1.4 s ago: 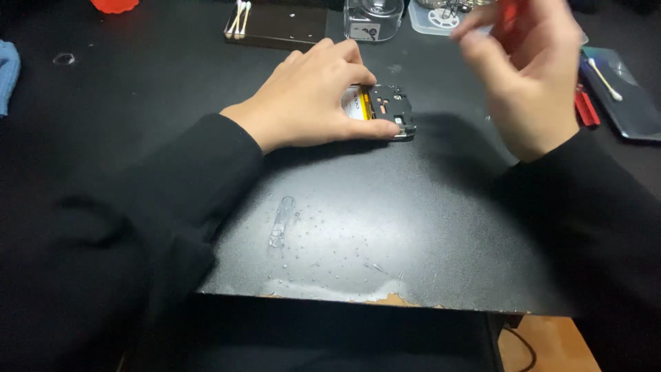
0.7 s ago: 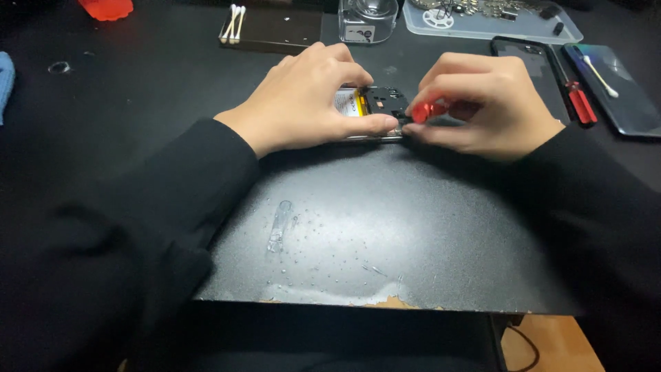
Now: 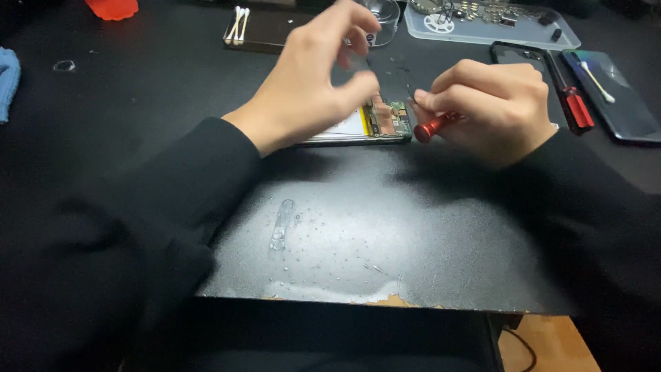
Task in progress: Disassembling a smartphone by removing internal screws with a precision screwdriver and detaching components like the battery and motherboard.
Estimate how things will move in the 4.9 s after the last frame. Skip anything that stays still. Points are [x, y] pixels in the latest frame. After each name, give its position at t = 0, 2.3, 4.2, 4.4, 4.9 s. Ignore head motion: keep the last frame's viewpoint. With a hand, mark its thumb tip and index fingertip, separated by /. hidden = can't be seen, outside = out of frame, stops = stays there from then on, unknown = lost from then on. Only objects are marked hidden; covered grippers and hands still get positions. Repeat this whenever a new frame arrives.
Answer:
red precision screwdriver: [440, 123] hidden hidden [517, 13] [489, 37]
silver battery with yellow edges: [343, 125] [343, 125] [343, 125] [343, 125] [344, 112]
black and grey motherboard cover: [390, 79] hidden outside [469, 41] [455, 48]
left hand: [365, 76]/[373, 37] [343, 7]/[344, 7] outside [403, 22]/[384, 10] [359, 154]/[353, 86]

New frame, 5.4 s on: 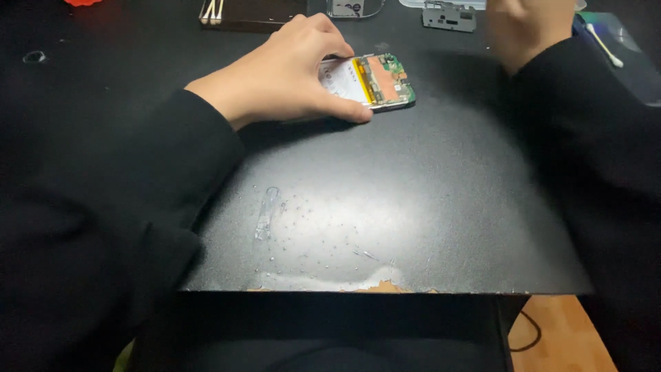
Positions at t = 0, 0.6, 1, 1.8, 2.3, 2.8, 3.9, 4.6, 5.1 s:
red precision screwdriver: [471, 12] [445, 25] [441, 20] [427, 21] [446, 6] [468, 31] [468, 37] [450, 39] [453, 35]
smartphone chassis: [349, 89] [355, 88] [355, 86] [356, 89] [360, 84] [361, 83] [366, 91] stops
silver battery with yellow edges: [343, 83] [342, 81] [344, 81] [346, 83] [351, 80] [352, 79] [353, 80] stops
green and copper motherboard: [387, 80] [393, 75] [393, 76] [395, 81] [398, 76] [399, 75] [398, 62] [400, 62] [403, 57]
left hand: [367, 120]/[356, 68] [366, 109]/[359, 39] [371, 116]/[363, 54] [372, 120]/[367, 59] [375, 117]/[370, 58] [378, 117]/[367, 60] [381, 112]/[366, 64] [384, 112]/[368, 64] [386, 111]/[369, 65]
right hand: outside/[501, 7] outside/[428, 20] outside/[418, 25] [416, 3]/[421, 18] outside/[433, 3] [431, 20]/[430, 43] [407, 56]/[451, 30] [398, 60]/[434, 35] [403, 58]/[443, 33]

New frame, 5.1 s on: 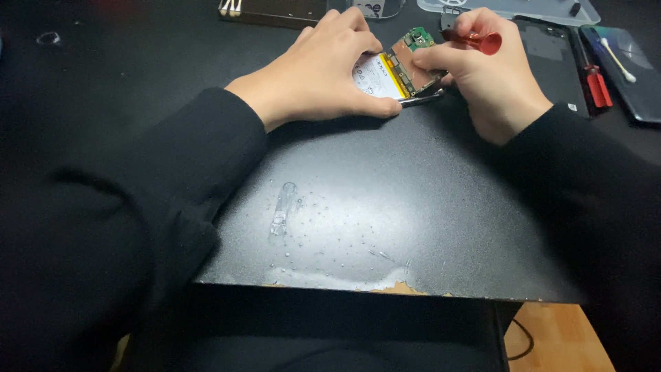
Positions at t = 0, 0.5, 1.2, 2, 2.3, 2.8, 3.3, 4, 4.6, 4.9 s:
red precision screwdriver: [471, 40] [476, 37] [476, 39] [492, 33] [489, 35] [482, 39] [482, 39] [482, 36] [479, 46] [499, 27]
silver battery with yellow edges: [373, 79] [375, 72] [359, 80] [364, 73] [372, 73] [386, 71] [387, 66] [370, 51] [372, 49] [374, 46]
green and copper motherboard: [417, 60] [415, 53] [421, 56] [425, 46] [423, 49] [424, 54] [426, 54] [427, 55] [421, 67] [422, 69]
left hand: [400, 113]/[383, 66] [399, 113]/[381, 60] [319, 56]/[336, 64] [313, 98]/[345, 67] [399, 97]/[395, 21] [408, 102]/[396, 48] [407, 98]/[396, 36] [403, 61]/[392, 18] [407, 68]/[391, 12] [410, 71]/[391, 14]
right hand: [418, 60]/[461, 38] [422, 49]/[463, 39] [424, 52]/[466, 35] [431, 42]/[474, 34] [432, 41]/[471, 33] [433, 47]/[470, 38] [431, 54]/[472, 29] [430, 50]/[472, 37] [436, 63]/[475, 34] [440, 26]/[474, 12]

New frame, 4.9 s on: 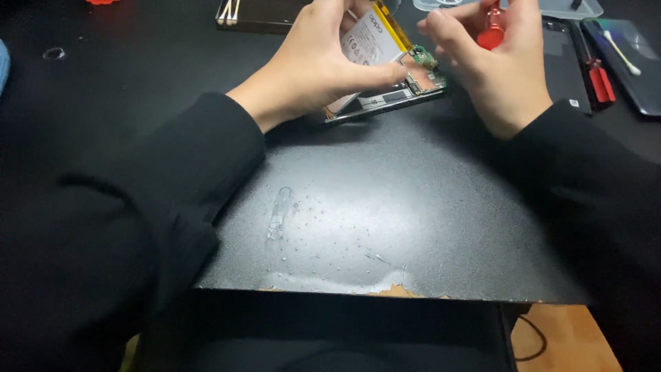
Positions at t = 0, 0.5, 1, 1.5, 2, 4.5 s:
red precision screwdriver: [493, 25] [498, 21] [512, 18] [508, 20] [502, 19] [600, 6]
silver battery with yellow edges: [368, 50] [341, 58] [318, 61] [317, 41] [323, 22] hidden
left hand: [404, 72]/[382, 18] [387, 36]/[382, 4] [353, 5]/[316, 79] outside/[308, 14] outside/[278, 1] [377, 116]/[386, 46]
right hand: [433, 27]/[467, 11] [446, 2]/[456, 10] outside/[466, 8] outside/[465, 13] outside/[451, 27] outside

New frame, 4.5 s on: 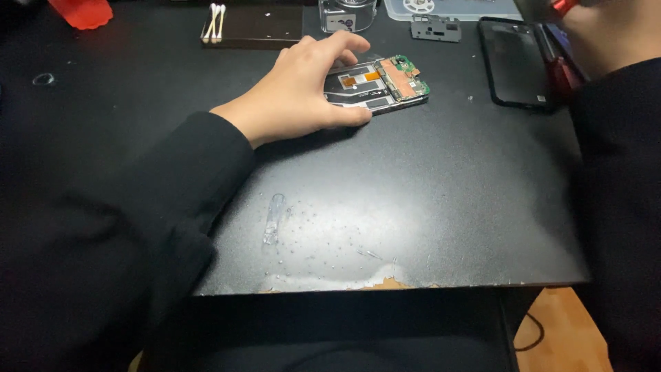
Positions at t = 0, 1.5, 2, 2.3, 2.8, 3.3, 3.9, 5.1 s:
red precision screwdriver: [563, 6] [445, 55] [444, 49] [442, 53] [437, 51] [469, 44] stops
smartphone chassis: [364, 89] [364, 92] [369, 105] [369, 108] [363, 114] [369, 101] [373, 106] [380, 116]
green and copper motherboard: [403, 79] [406, 80] [409, 80] [411, 82] [404, 82] [405, 80] [407, 77] [417, 70]
left hand: [365, 118]/[368, 53] [398, 114]/[378, 68] [403, 112]/[383, 75] [401, 111]/[386, 76] [404, 112]/[381, 86] [408, 114]/[380, 65] [407, 114]/[384, 71] [416, 104]/[404, 91]
right hand: [619, 20]/[619, 27] [414, 57]/[437, 53] [416, 51]/[438, 50] [412, 59]/[437, 51] [405, 67]/[433, 54] [455, 58]/[464, 46] [416, 63]/[461, 43] [415, 62]/[455, 44]

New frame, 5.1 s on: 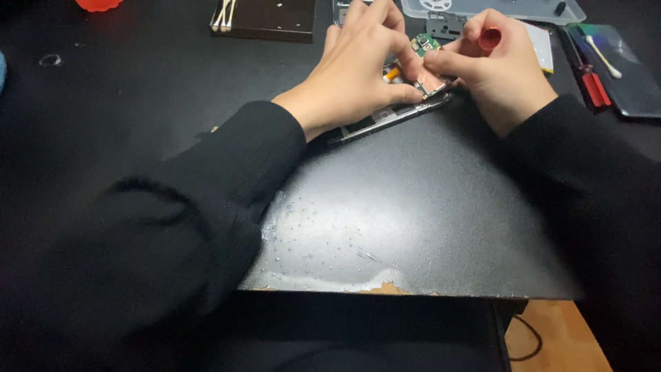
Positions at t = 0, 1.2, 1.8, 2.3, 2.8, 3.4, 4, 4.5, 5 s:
red precision screwdriver: [489, 38] [503, 25] [501, 32] [504, 34] [499, 32] [534, 16] [508, 17] [494, 23] [498, 22]
green and copper motherboard: [429, 66] [432, 53] [436, 56] [434, 52] [431, 47] [455, 17] [416, 37] stops
left hand: [425, 102]/[414, 87] [429, 86]/[423, 73] [438, 96]/[419, 71] [434, 93]/[415, 73] [429, 95]/[406, 79] [438, 81]/[413, 60] outside/[408, 43] [401, 25]/[399, 48] [401, 28]/[401, 39]
right hand: [427, 59]/[470, 41] [433, 45]/[480, 28] [437, 47]/[479, 32] [438, 47]/[486, 37] [434, 45]/[480, 31] [470, 7]/[517, 9] [431, 24]/[493, 6] [431, 28]/[483, 12] [435, 28]/[488, 14]

